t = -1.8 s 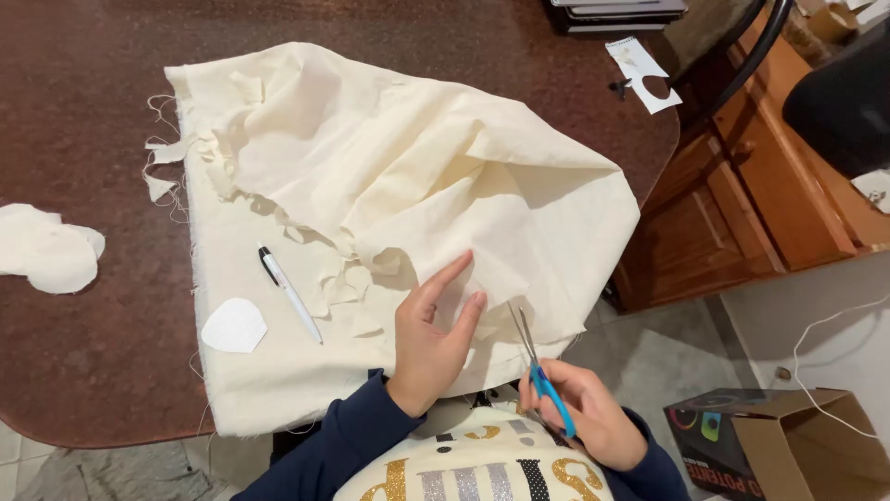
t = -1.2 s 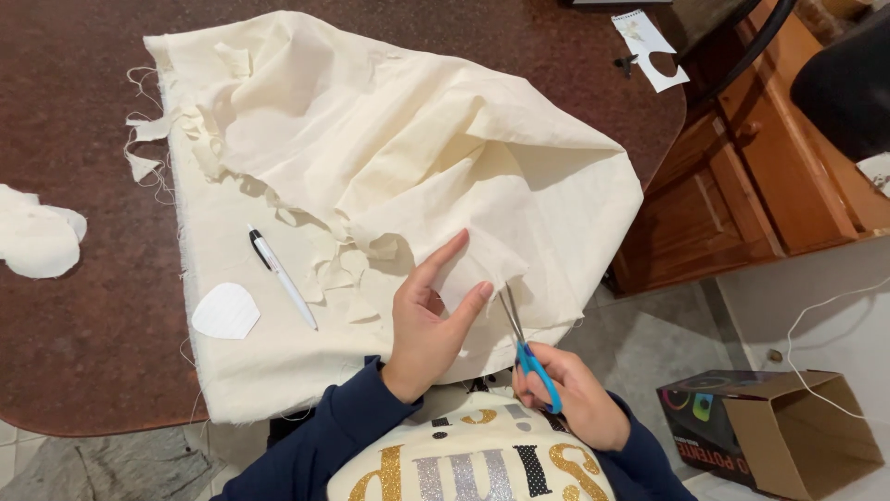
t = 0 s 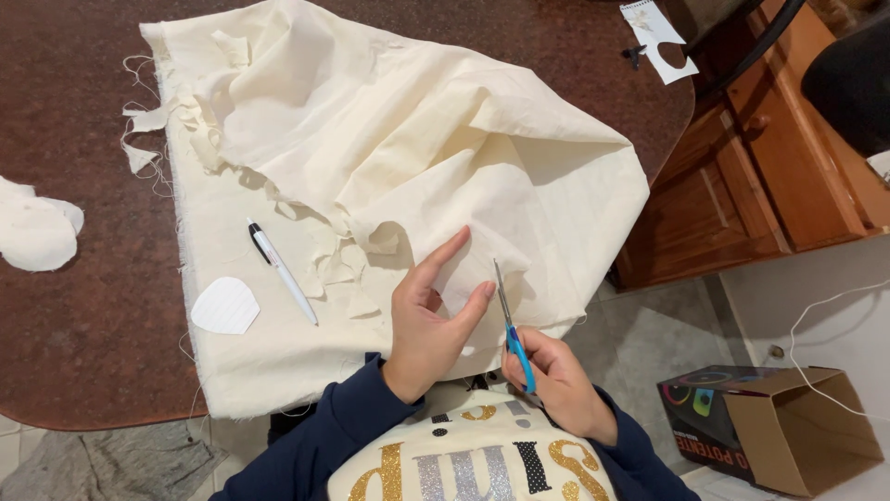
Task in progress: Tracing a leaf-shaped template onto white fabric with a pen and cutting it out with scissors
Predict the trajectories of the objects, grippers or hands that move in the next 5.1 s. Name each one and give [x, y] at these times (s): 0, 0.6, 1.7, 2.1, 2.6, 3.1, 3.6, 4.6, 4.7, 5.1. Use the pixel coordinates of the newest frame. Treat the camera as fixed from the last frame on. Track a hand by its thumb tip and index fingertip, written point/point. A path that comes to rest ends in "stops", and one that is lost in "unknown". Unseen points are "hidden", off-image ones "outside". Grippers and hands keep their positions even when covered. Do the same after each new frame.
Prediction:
left hand: [490, 283]/[466, 231] [491, 288]/[470, 234] [502, 303]/[489, 246] [496, 295]/[483, 247] [493, 293]/[476, 249] [484, 290]/[471, 256] [490, 287]/[472, 248] [490, 287]/[470, 239] [487, 285]/[472, 243] [486, 283]/[475, 251]
right hand: [507, 358]/[526, 376] [512, 350]/[519, 375] [514, 341]/[516, 363] [511, 355]/[532, 372] [509, 357]/[522, 377] [508, 357]/[499, 372] [510, 344]/[500, 371] [510, 340]/[510, 370] [509, 339]/[512, 370] [503, 350]/[515, 377]

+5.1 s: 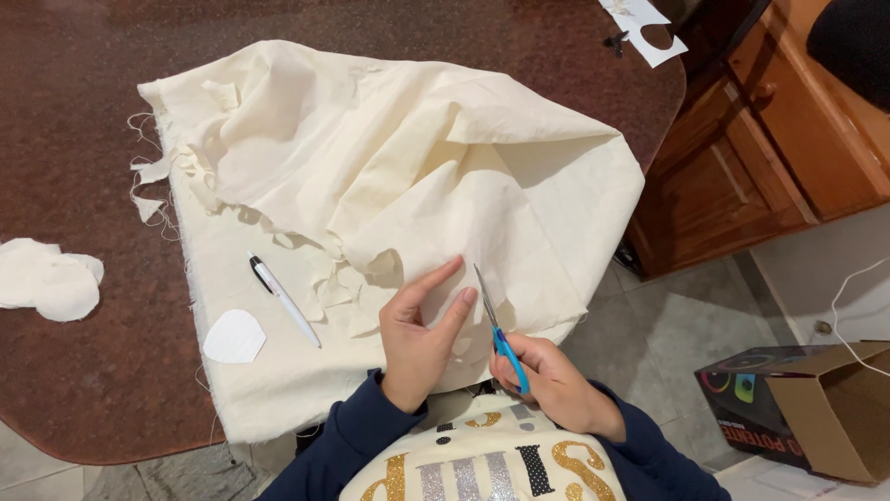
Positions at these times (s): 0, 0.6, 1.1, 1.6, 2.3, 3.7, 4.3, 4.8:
blue-handled scissors: [498, 333] [500, 332] [499, 331] [495, 321] [500, 315] [495, 305] [490, 298] [488, 299]
large cream fabric sheet: [389, 227] [394, 228] [393, 227] [390, 227] [391, 227] [369, 231] [362, 229] [360, 228]
leaf-shaped cream fabric cutout: hidden hidden hidden hidden hidden [420, 294] [406, 300] [405, 311]
left hand: [471, 292]/[458, 262] [472, 291]/[457, 261] [470, 290]/[455, 259] [474, 294]/[452, 254] [479, 299]/[457, 253] [454, 307]/[425, 232] [439, 320]/[423, 241] [437, 328]/[431, 251]
right hand: [496, 356]/[512, 382] [500, 362]/[517, 384] [497, 354]/[507, 385] [495, 343]/[503, 372] [503, 345]/[526, 360] [498, 322]/[511, 346] [500, 316]/[527, 327] [498, 322]/[525, 322]

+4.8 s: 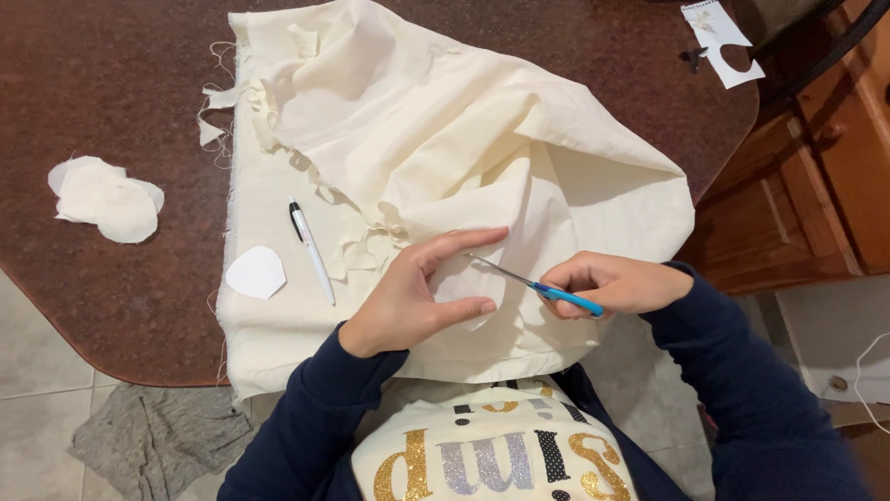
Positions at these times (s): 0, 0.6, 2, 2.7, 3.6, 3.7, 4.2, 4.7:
blue-handled scissors: [540, 288] [532, 291] [520, 293] [520, 294] [508, 297] [508, 297] [509, 292] [522, 273]
large cream fabric sheet: [435, 195] [434, 195] [432, 196] [434, 198] [413, 206] stops
leaf-shaped cream fabric cutout: [466, 284] [464, 285] [458, 287] [460, 306] [420, 300] [423, 299] [433, 305] hidden
left hand: [494, 305]/[502, 229] [493, 311]/[501, 232] [481, 291]/[486, 246] [480, 317]/[500, 275] [447, 297]/[465, 264] [449, 306]/[466, 262] [450, 315]/[473, 271] [430, 295]/[409, 203]
right hand: [548, 312]/[573, 317] [543, 318]/[565, 322] [530, 317]/[551, 321] [535, 316]/[561, 312] [518, 325]/[544, 324] [518, 325]/[545, 322] [523, 318]/[549, 309] [540, 292]/[567, 288]

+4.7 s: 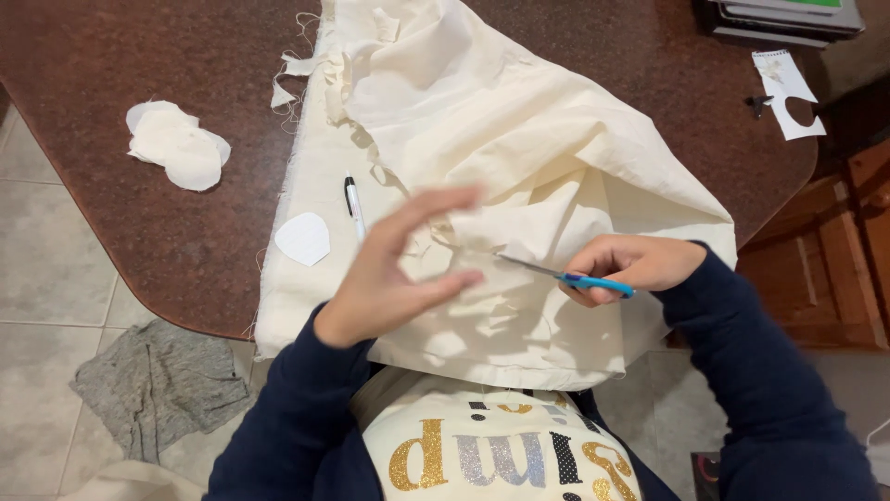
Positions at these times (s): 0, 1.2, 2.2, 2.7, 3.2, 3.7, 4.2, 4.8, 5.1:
blue-handled scissors: [567, 277] [509, 270] [489, 274] [490, 277] [502, 277] [487, 277] [481, 277] stops
leaf-shaped cream fabric cutout: hidden [438, 255] [439, 268] [442, 276] [432, 271] [432, 274] [437, 277] [443, 280] [448, 278]
left hand: [485, 279]/[483, 186] [477, 269]/[448, 219] [471, 280]/[434, 213] [478, 292]/[445, 217] [451, 281]/[447, 247] [455, 289]/[449, 249] [460, 295]/[454, 248] [473, 295]/[467, 243] [481, 300]/[472, 244]
right hand: [585, 298]/[609, 299] [536, 297]/[555, 299] [528, 299]/[550, 297] [532, 300]/[556, 297] [546, 299]/[574, 295] [539, 300]/[570, 287] [533, 301]/[563, 289] [522, 304]/[555, 296] [521, 305]/[554, 297]

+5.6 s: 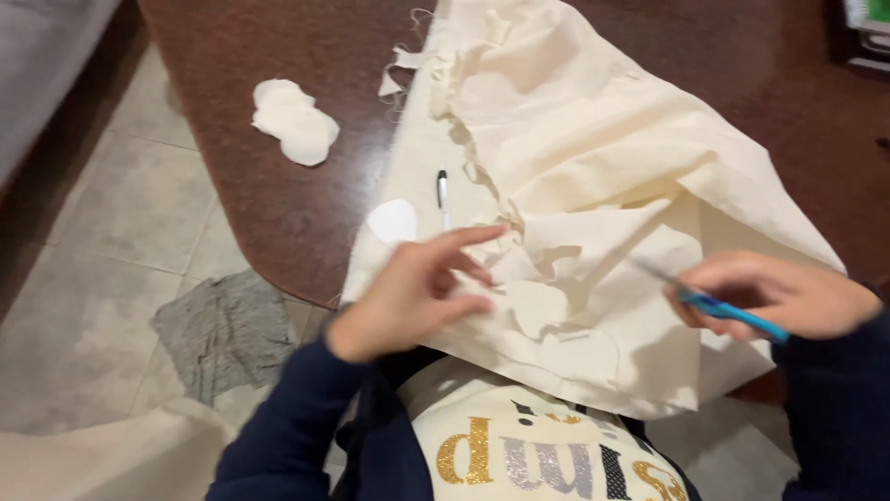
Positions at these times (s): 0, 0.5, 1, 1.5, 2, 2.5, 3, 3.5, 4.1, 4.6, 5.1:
blue-handled scissors: [699, 299] [771, 315] [713, 412] [719, 388] [717, 263] [707, 243] stops
white and black pen: [445, 206] [445, 206] [445, 206] [445, 206] [445, 206] [445, 206] [451, 211] [609, 251] [668, 277] [665, 275] [681, 294]
white leaf-shaped paper template: [392, 221] [392, 221] [392, 221] [392, 221] [392, 221] [392, 221] [399, 216] [512, 285] [601, 289] [610, 285] [617, 281]
large cream fabric sheet: [577, 209] [577, 209] [591, 209] [607, 213] [582, 212] stops
leaf-shaped cream fabric cutout: [480, 269] [308, 120] stops
left hand: [491, 311]/[507, 229] [407, 183]/[412, 176] [580, 285]/[588, 210] [572, 375]/[596, 309] [596, 350]/[611, 282] [609, 340]/[598, 266] [420, 235]/[393, 197] [519, 309]/[507, 253] [529, 272]/[534, 270] [592, 323]/[599, 309] [597, 332]/[611, 304]
right hand: [708, 335]/[699, 334] [774, 354]/[666, 340] [696, 441]/[624, 398] [688, 416]/[664, 413] [711, 293]/[730, 304] [640, 281]/[649, 254] [437, 233]/[469, 235] [547, 262]/[537, 233] [612, 284]/[630, 263] [622, 272]/[637, 251] [625, 303]/[627, 291]

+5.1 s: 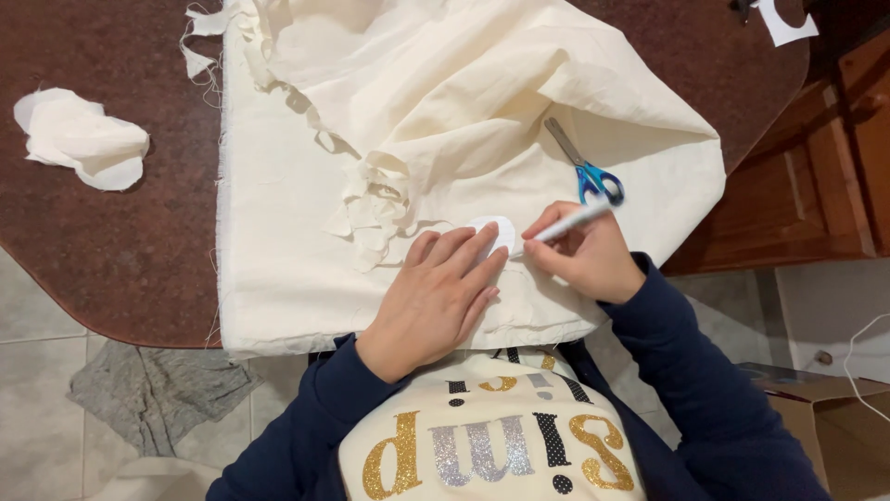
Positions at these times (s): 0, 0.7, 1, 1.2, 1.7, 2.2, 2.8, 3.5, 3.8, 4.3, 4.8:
white and black pen: [570, 223] [570, 270] [574, 265] [594, 211] [527, 209] [526, 213] [535, 206] [527, 203] [532, 199] [539, 197] [559, 200]
left hand: [497, 289]/[507, 254] [498, 289]/[506, 253] [500, 290]/[506, 253] [502, 295]/[503, 254] [509, 318]/[502, 264] [508, 354]/[504, 272] [510, 362]/[500, 269] [511, 357]/[497, 261] [521, 363]/[498, 260] [529, 353]/[495, 268] [531, 348]/[505, 253]
right hand: [524, 246]/[524, 232] [531, 263]/[532, 274] [534, 262]/[532, 269] [556, 219]/[551, 208] [497, 226]/[490, 221] [498, 228]/[492, 225] [503, 223]/[496, 219] [496, 213]/[489, 213] [502, 208]/[496, 208] [511, 205]/[503, 206] [527, 204]/[522, 205]

